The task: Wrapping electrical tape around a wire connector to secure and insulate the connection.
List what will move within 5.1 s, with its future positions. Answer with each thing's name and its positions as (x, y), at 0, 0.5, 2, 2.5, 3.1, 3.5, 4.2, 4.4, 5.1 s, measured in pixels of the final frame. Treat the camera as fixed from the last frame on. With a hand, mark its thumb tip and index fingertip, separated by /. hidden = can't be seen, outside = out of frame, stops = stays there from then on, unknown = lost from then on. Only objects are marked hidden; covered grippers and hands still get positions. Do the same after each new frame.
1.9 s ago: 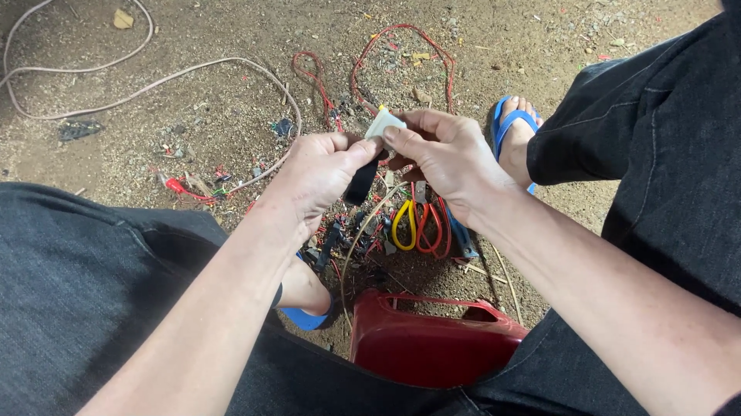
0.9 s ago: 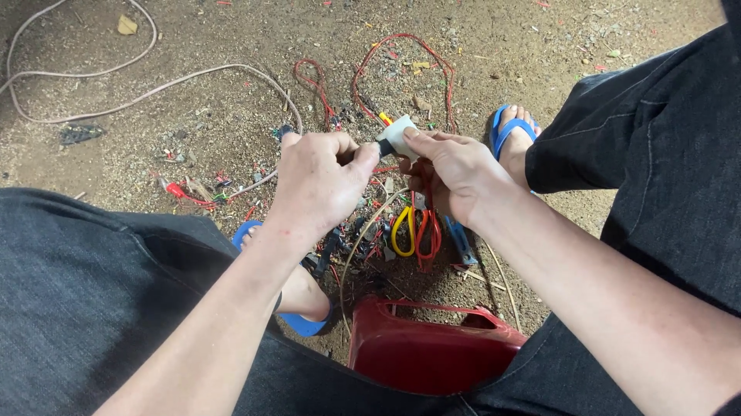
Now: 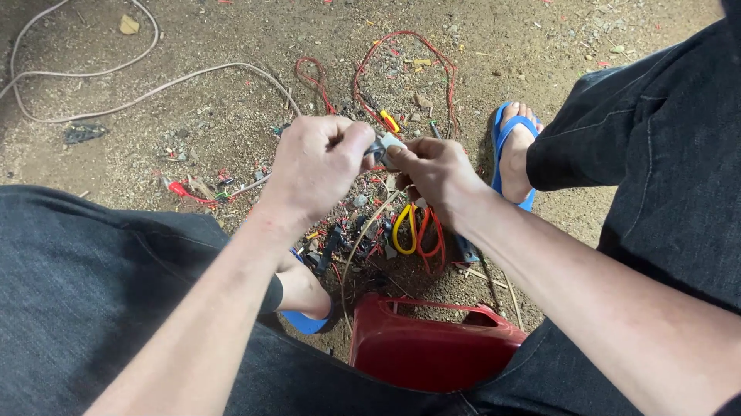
white plug with red wire: (390, 149) (376, 178) (366, 190) (365, 194) (363, 196) (365, 178) (384, 163) (387, 161) (396, 165)
black electrical tape roll: (357, 146) (369, 142) (366, 143) (362, 150) (355, 163) (360, 148) (393, 141) (396, 142) (402, 140)
left hand: (373, 126)/(354, 180) (371, 153)/(373, 165) (364, 123)/(351, 99) (360, 130)/(339, 107) (348, 146)/(331, 124) (352, 136)/(341, 120) (353, 119)/(348, 131) (394, 140)/(375, 153) (402, 162)/(391, 154)
right hand: (390, 150)/(392, 162) (379, 169)/(381, 176) (381, 183)/(373, 180) (378, 183)/(369, 186) (374, 185)/(363, 186) (367, 168)/(365, 176) (384, 161)/(389, 154) (388, 155)/(395, 150) (403, 139)/(406, 161)

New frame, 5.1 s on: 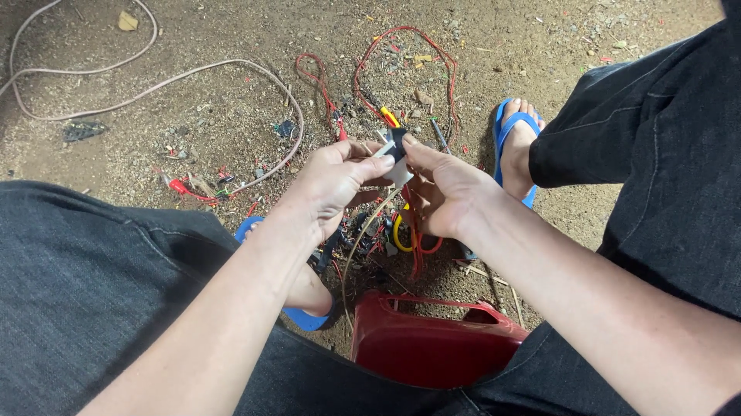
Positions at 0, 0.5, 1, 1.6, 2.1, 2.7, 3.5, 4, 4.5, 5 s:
white plug with red wire: (394, 163) (398, 163) (390, 168) (383, 154) (390, 128) (404, 121) (405, 122) (406, 127) (406, 127) (389, 143)
black electrical tape roll: (399, 138) (408, 135) (394, 151) (383, 148) (374, 146) hidden hidden hidden hidden (359, 187)
left hand: (399, 160)/(389, 152) (403, 164)/(397, 153) (394, 169)/(396, 163) (368, 163)/(375, 155) (385, 161)/(372, 140) (388, 151)/(386, 145) (380, 149)/(374, 167) (381, 152)/(375, 172) (380, 146)/(378, 171) (363, 164)/(368, 154)
right hand: (400, 137)/(404, 159) (402, 143)/(410, 158) (416, 153)/(417, 176) (382, 169)/(383, 142) (394, 137)/(387, 129) (413, 121)/(406, 129) (398, 135)/(395, 137) (416, 135)/(403, 151) (410, 137)/(404, 155) (399, 156)/(389, 143)

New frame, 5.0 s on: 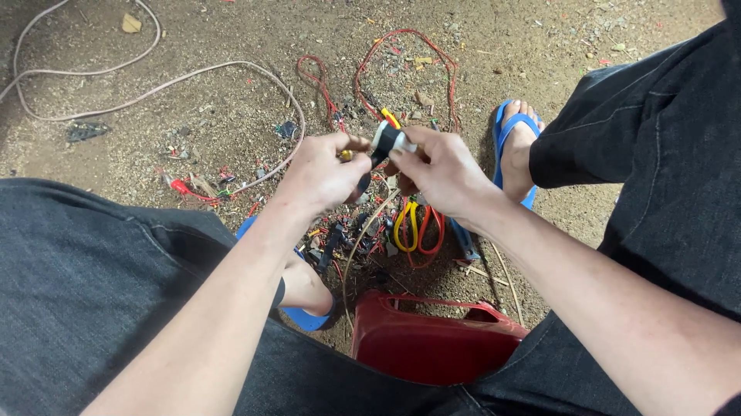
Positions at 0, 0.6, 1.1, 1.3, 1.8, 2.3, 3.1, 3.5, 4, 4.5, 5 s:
black electrical tape roll: (361, 185) (365, 196) (367, 195) (364, 194) (361, 190) (362, 191) (355, 185) (341, 155) (342, 155) (347, 158) (353, 161)
left hand: (365, 161)/(369, 152) (371, 174)/(379, 175) (377, 175)/(379, 177) (373, 172)/(377, 176) (382, 155)/(379, 168) (376, 150)/(376, 169) (375, 152)/(374, 167) (361, 152)/(369, 160) (363, 153)/(371, 157) (367, 172)/(378, 170) (370, 175)/(368, 166)
right hand: (401, 154)/(390, 141) (405, 158)/(396, 153) (413, 153)/(400, 148) (403, 151)/(397, 150) (398, 147)/(392, 147) (385, 151)/(382, 149) (386, 146)/(385, 136) (386, 142)/(385, 129) (378, 139)/(371, 143) (372, 163)/(369, 153) (373, 166)/(373, 153)

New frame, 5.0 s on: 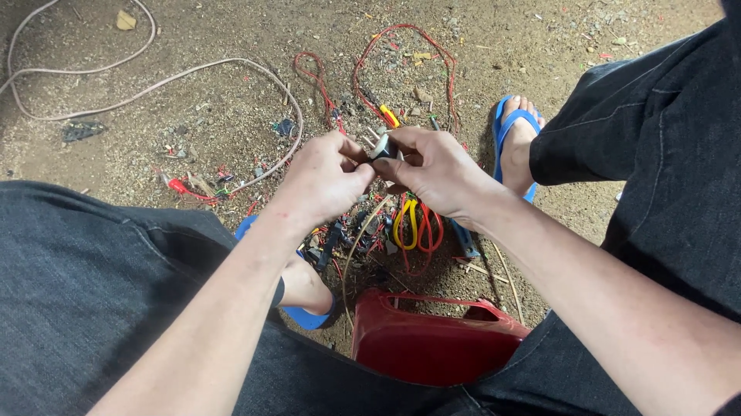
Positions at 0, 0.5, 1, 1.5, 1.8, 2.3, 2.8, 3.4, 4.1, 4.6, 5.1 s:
white plug with red wire: (386, 150) (388, 142) (393, 134) (392, 138) (381, 143) (378, 154) (378, 160) (383, 151) (386, 152) (403, 159) (403, 157)
black electrical tape roll: (351, 157) (357, 160) (358, 156) (349, 162) (344, 166) (333, 155) (333, 160) (339, 154) (337, 171) hidden hidden
left hand: (369, 172)/(367, 163) (369, 155)/(367, 145) (376, 149)/(375, 152) (378, 143)/(374, 163) (362, 143)/(360, 165) (366, 140)/(368, 159) (360, 148)/(362, 166) (365, 141)/(367, 155) (355, 131)/(360, 165) (378, 185)/(371, 183) (385, 169)/(373, 160)
right hand: (371, 162)/(372, 149) (372, 149)/(376, 144) (372, 148)/(384, 133) (371, 158)/(381, 135) (373, 158)/(372, 138) (376, 152)/(375, 151) (376, 153)/(374, 155) (374, 153)/(373, 149) (397, 131)/(389, 140) (383, 159)/(393, 161) (385, 157)/(391, 153)

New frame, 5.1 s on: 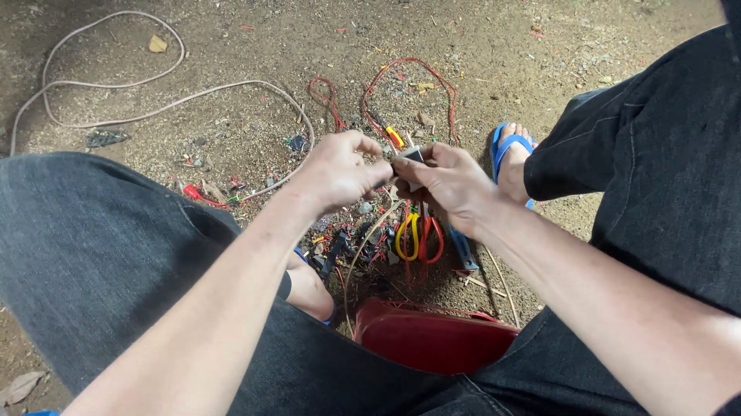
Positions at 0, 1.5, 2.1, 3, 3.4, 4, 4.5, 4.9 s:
white plug with red wire: (411, 164) (374, 181) (371, 182) (372, 183) (367, 181) (359, 171) (355, 163) (356, 155)
black electrical tape roll: hidden (337, 202) (331, 202) (336, 207) (330, 209) (325, 197) (323, 189) (328, 180)
scissors with yellow and orange handles: (419, 228) (419, 228) (419, 228) (419, 228) (419, 228) (419, 228) (422, 210) (420, 212)
left hand: (396, 169)/(384, 163) (366, 183)/(362, 185) (362, 189)/(360, 192) (363, 191)/(365, 194) (362, 188)/(356, 197) (355, 165)/(343, 192) (351, 159)/(337, 186) (350, 151)/(333, 182)
right hand: (395, 162)/(400, 161) (368, 175)/(369, 173) (367, 173)/(365, 178) (362, 176)/(367, 176) (366, 180)/(368, 177) (386, 174)/(381, 181) (401, 231)/(403, 237) (411, 238)/(409, 239)

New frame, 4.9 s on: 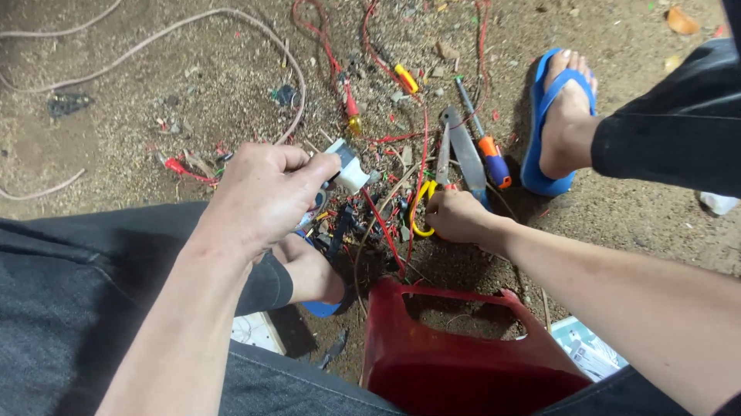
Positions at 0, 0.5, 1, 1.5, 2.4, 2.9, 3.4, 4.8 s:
white plug with red wire: (346, 166) (354, 163) (363, 162) (366, 161) (302, 82) (296, 64) (310, 95) (338, 119)
black electrical tape roll: (310, 208) hidden hidden hidden (295, 152) (304, 134) (307, 147) (324, 169)
scissors with yellow and orange handles: (439, 192) (438, 189) (440, 190) (442, 183) (439, 151) (462, 173) (456, 221) (432, 260)
left hand: (338, 163)/(318, 208) (345, 161)/(332, 200) (355, 163)/(334, 196) (358, 159)/(340, 193) (281, 83)/(314, 77) (276, 74)/(304, 89) (287, 98)/(310, 113) (317, 114)/(323, 130)
right hand: (427, 217)/(425, 215) (422, 213)/(439, 213) (418, 211)/(446, 209) (427, 198)/(441, 202) (441, 127)/(434, 137) (445, 108)/(418, 150) (432, 144)/(422, 193) (403, 267)/(405, 246)

